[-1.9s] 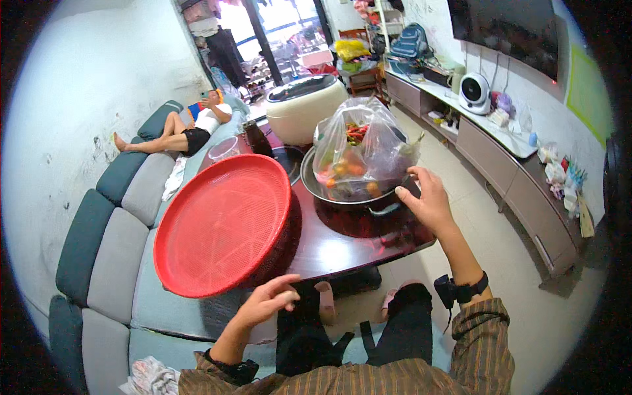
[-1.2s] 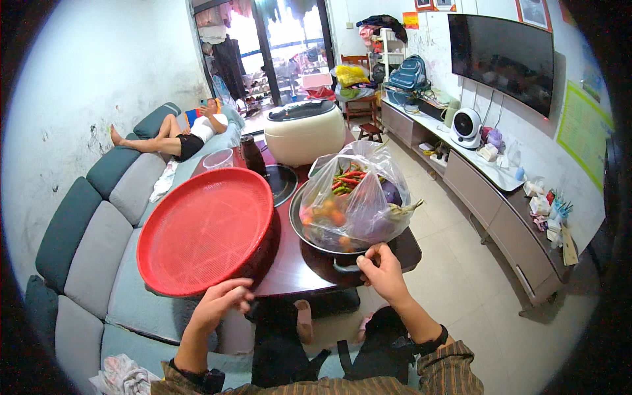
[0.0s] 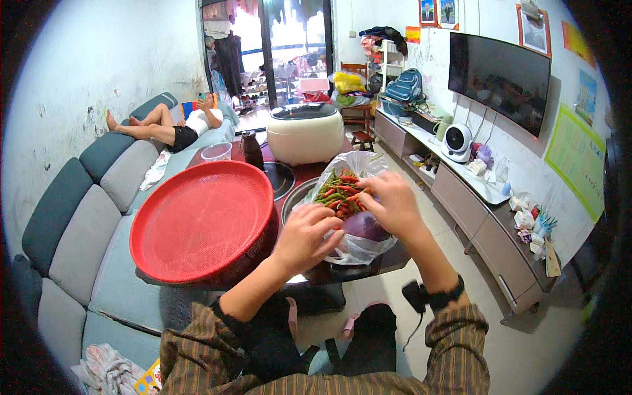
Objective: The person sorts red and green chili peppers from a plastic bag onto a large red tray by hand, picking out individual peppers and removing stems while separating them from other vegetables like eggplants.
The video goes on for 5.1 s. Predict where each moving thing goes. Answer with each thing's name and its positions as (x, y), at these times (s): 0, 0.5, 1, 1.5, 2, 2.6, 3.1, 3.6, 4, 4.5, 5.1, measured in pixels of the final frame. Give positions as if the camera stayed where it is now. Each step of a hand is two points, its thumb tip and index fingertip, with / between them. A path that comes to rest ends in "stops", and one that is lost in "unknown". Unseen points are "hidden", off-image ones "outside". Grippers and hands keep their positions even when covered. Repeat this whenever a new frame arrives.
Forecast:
long green-orange chili pepper: hidden (387, 169) (357, 187) (346, 211) (333, 224) (327, 227) (324, 228) (317, 244) (313, 253) (314, 270) (312, 268)
left hand: (339, 233)/(340, 222) (311, 212)/(312, 197) (355, 202)/(355, 185) (333, 218)/(338, 203) (326, 235)/(329, 221) (324, 234)/(320, 220) (319, 235)/(318, 222) (316, 251)/(313, 241) (311, 259)/(311, 246) (314, 276)/(312, 264) (312, 274)/(312, 262)
right hand: (363, 194)/(365, 186) (387, 168)/(389, 164) (371, 180)/(371, 181) (363, 219)/(360, 212) (337, 236)/(342, 230) (330, 235)/(336, 231) (334, 233)/(337, 229) (328, 250)/(332, 245) (320, 259)/(328, 254) (320, 276)/(321, 271) (319, 274)/(320, 270)

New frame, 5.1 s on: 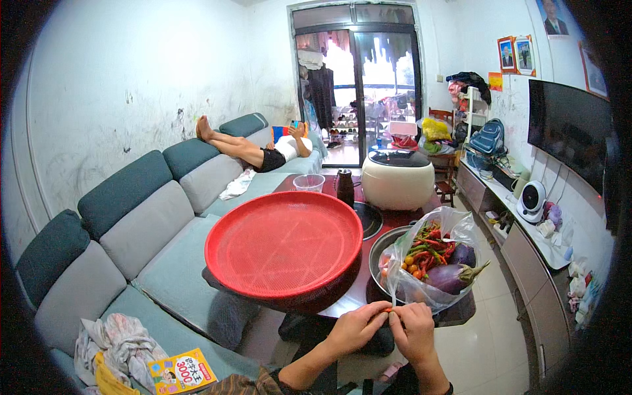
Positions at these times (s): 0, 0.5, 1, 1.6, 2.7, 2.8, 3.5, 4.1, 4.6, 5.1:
long green-orange chili pepper: (388, 309) (389, 312) (388, 313) (390, 315) (390, 319) (390, 319) (328, 242) (370, 253) (363, 262) (370, 263)
red chili pepper: hidden hidden hidden hidden hidden hidden hidden hidden (462, 223) (471, 238)
left hand: (386, 314)/(388, 304) (386, 318)/(387, 305) (386, 318)/(387, 307) (386, 321)/(387, 309) (386, 325)/(387, 313) (385, 324)/(387, 313) (317, 216)/(331, 213) (365, 221)/(375, 218) (368, 230)/(376, 224) (381, 235)/(386, 230)
right hand: (393, 316)/(395, 312) (392, 318)/(393, 313) (392, 318)/(394, 315) (393, 321)/(395, 317) (395, 323)/(395, 320) (395, 324)/(395, 320) (403, 315)/(403, 305) (432, 248)/(436, 238) (450, 232)/(456, 234) (468, 225)/(463, 230)

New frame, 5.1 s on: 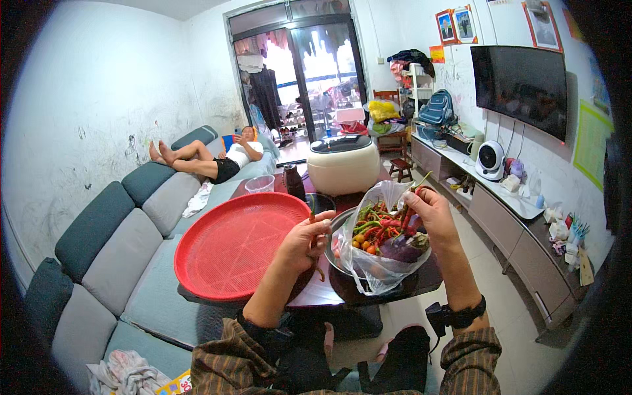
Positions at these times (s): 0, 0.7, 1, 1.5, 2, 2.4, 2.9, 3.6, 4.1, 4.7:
long green-orange chili pepper: (314, 247) (325, 234) (328, 230) (335, 222) (328, 228) (326, 205) (236, 251) (239, 265) stops
red chili pepper: (410, 205) (398, 191) (369, 207) (339, 197) (343, 203) (336, 200) (245, 242) (256, 245) stops
curved red chili pepper: hidden hidden hidden (376, 223) (372, 196) (354, 192) (249, 237) (257, 233) stops
slender red chili pepper: hidden hidden hidden hidden hidden hidden hidden (359, 209) (345, 204) (346, 205)
left hand: (326, 220)/(332, 214) (392, 216)/(398, 199) (373, 212)/(377, 203) (334, 203)/(345, 204) (332, 211)/(342, 208) (343, 201)/(345, 199) (243, 222)/(241, 223) (365, 204)/(366, 210) (337, 198)/(343, 195) (339, 193)/(346, 188)
right hand: (409, 194)/(406, 200) (384, 196)/(383, 203) (377, 203)/(376, 205) (377, 228)/(380, 213) (387, 203)/(388, 204) (368, 202)/(369, 195) (360, 217)/(375, 215) (370, 226)/(377, 222) (373, 209)/(374, 206) (373, 222)/(372, 216)

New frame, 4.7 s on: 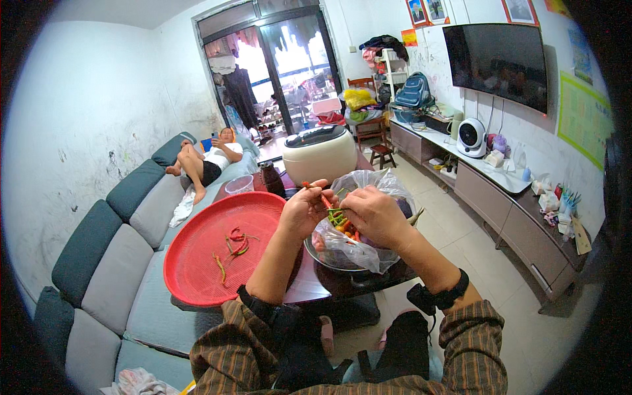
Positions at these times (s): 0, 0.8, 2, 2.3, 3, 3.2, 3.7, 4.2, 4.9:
slender red chili pepper: (322, 197) hidden (322, 214) (333, 205) (321, 227) (321, 229) (294, 217) (285, 230) (273, 248)
green chili pepper: (337, 212) (340, 198) (318, 197) (310, 196) (306, 196) (309, 194) (280, 180) (243, 245) (241, 246)
curved dark red chili pepper: hidden hidden hidden hidden (343, 201) (350, 183) (292, 176) (247, 234) (252, 226)
left hand: (313, 187)/(321, 180) (357, 207)/(362, 191) (320, 199)/(321, 191) (324, 193)/(325, 189) (329, 201)/(332, 195) (332, 202)/(337, 194) (305, 189)/(305, 192) (243, 237)/(233, 236) (355, 277)/(356, 263)
right hand: (350, 213)/(348, 206) (358, 199)/(356, 194) (342, 209)/(342, 201) (354, 191)/(357, 187) (355, 206)/(352, 205) (362, 190)/(358, 192) (352, 191)/(348, 188) (359, 216)/(361, 210) (376, 199)/(379, 196)

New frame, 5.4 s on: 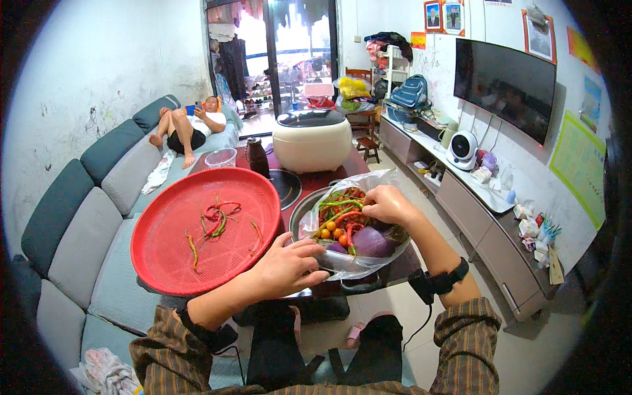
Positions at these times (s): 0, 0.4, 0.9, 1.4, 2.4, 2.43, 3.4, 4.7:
handful of red and green chilies: hidden (336, 200) (351, 190) (295, 186) (295, 177) (284, 177) (214, 236) (214, 236)
curled orange-red chili pepper: hidden hidden hidden hidden hidden hidden (333, 206) (316, 202)
left hand: (321, 280)/(317, 272) (323, 242)/(317, 229) (335, 219)/(321, 184) (309, 194)/(320, 190) (305, 189)/(310, 190) (290, 185)/(294, 185) (329, 215)/(330, 207) (305, 213)/(303, 203)
right hand: (366, 210)/(368, 205) (347, 215)/(343, 210) (376, 194)/(377, 188) (325, 211)/(330, 204) (345, 193)/(340, 184) (343, 196)/(340, 187) (343, 210)/(351, 208) (305, 206)/(322, 203)

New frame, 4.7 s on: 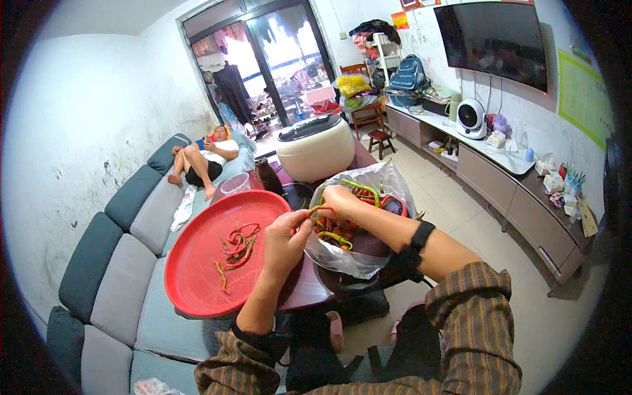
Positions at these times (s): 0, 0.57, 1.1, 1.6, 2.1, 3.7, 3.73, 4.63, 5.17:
curled orange-red chili pepper: (320, 208) (329, 193) (295, 185) (289, 205) (284, 225) (293, 265) (291, 264) (263, 305) (291, 297)
bunch of long chilies: hidden (377, 177) (392, 183) (237, 281) stops
green-brown chili pepper: hidden hidden (323, 207) (322, 236) (311, 243) (318, 274) (316, 273) (286, 262) (269, 254)
left hand: (311, 221)/(309, 212) (316, 205)/(315, 197) (294, 203)/(301, 199) (283, 222)/(294, 216) (281, 245)/(291, 237) (315, 278)/(312, 271) (314, 279)/(311, 271) (241, 306)/(253, 295) (261, 304)/(277, 296)
right hand: (317, 213)/(334, 207) (367, 183)/(368, 183) (403, 150)/(402, 160) (257, 214)/(260, 191) (313, 240)/(315, 227) (323, 280)/(325, 270) (322, 281)/(324, 270) (261, 256)/(258, 234) (297, 294)/(296, 293)

